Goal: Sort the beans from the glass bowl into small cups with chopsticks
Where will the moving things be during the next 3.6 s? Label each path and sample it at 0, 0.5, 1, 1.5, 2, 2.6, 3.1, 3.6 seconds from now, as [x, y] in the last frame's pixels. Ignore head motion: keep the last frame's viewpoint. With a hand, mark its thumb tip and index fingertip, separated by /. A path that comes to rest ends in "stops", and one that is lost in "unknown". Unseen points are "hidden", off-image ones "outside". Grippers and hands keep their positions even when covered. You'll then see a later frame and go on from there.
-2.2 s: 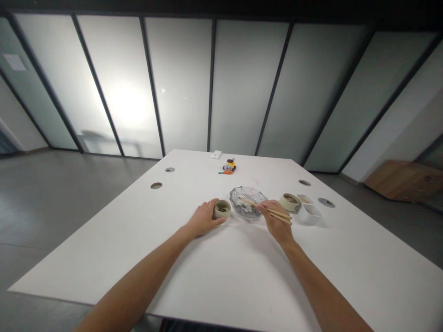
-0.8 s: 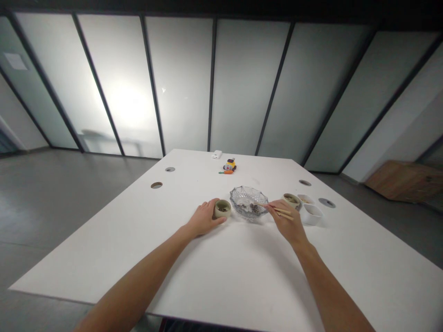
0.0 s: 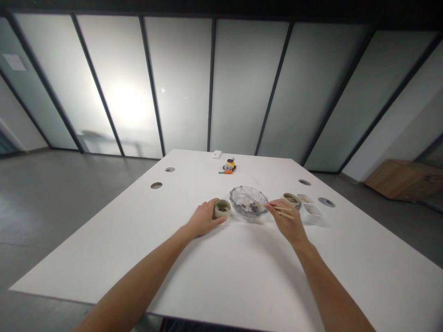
pair of wooden chopsticks: [277, 209] [277, 210] [278, 208] [280, 208] [280, 207] [279, 208] [277, 209] [284, 204]
right hand: [267, 204]/[266, 209] [266, 204]/[267, 209] [267, 204]/[268, 208] [269, 203]/[269, 207] [269, 203]/[270, 208] [268, 204]/[270, 208] [268, 205]/[268, 209] [278, 197]/[277, 201]

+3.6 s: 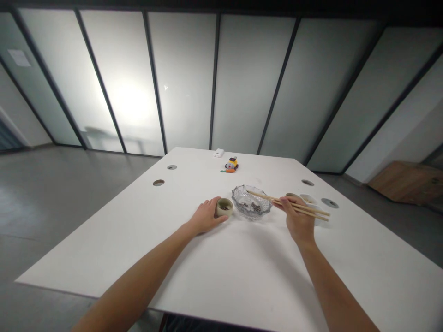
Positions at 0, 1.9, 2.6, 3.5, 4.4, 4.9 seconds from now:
pair of wooden chopsticks: [287, 204] [287, 204] [277, 211] [266, 213] [267, 214] [281, 204]
right hand: [282, 197]/[280, 200] [280, 197]/[278, 201] [265, 204]/[264, 207] [256, 209]/[255, 213] [257, 209]/[255, 214] [279, 196]/[276, 200]

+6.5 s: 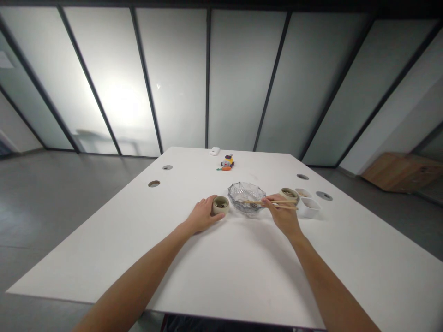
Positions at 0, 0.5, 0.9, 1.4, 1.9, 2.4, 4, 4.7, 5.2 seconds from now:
pair of wooden chopsticks: [270, 203] [271, 203] [271, 204] [276, 202] [276, 203] [270, 206] [283, 200] [276, 196] [268, 204]
right hand: [263, 197]/[262, 203] [263, 197]/[263, 204] [263, 197]/[263, 204] [268, 195]/[267, 201] [264, 197]/[263, 203] [260, 201]/[259, 205] [277, 191]/[273, 195] [282, 189]/[281, 194] [263, 196]/[260, 201]

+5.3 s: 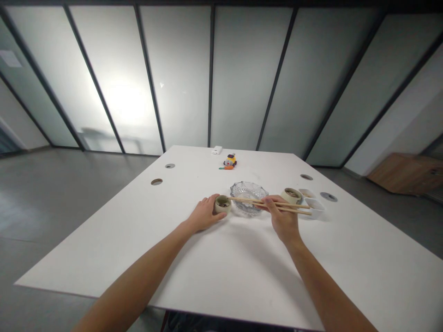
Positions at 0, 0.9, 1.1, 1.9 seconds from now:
right hand: [265, 197]/[263, 201] [259, 200]/[256, 207] [259, 201]/[256, 207] [270, 195]/[266, 201]

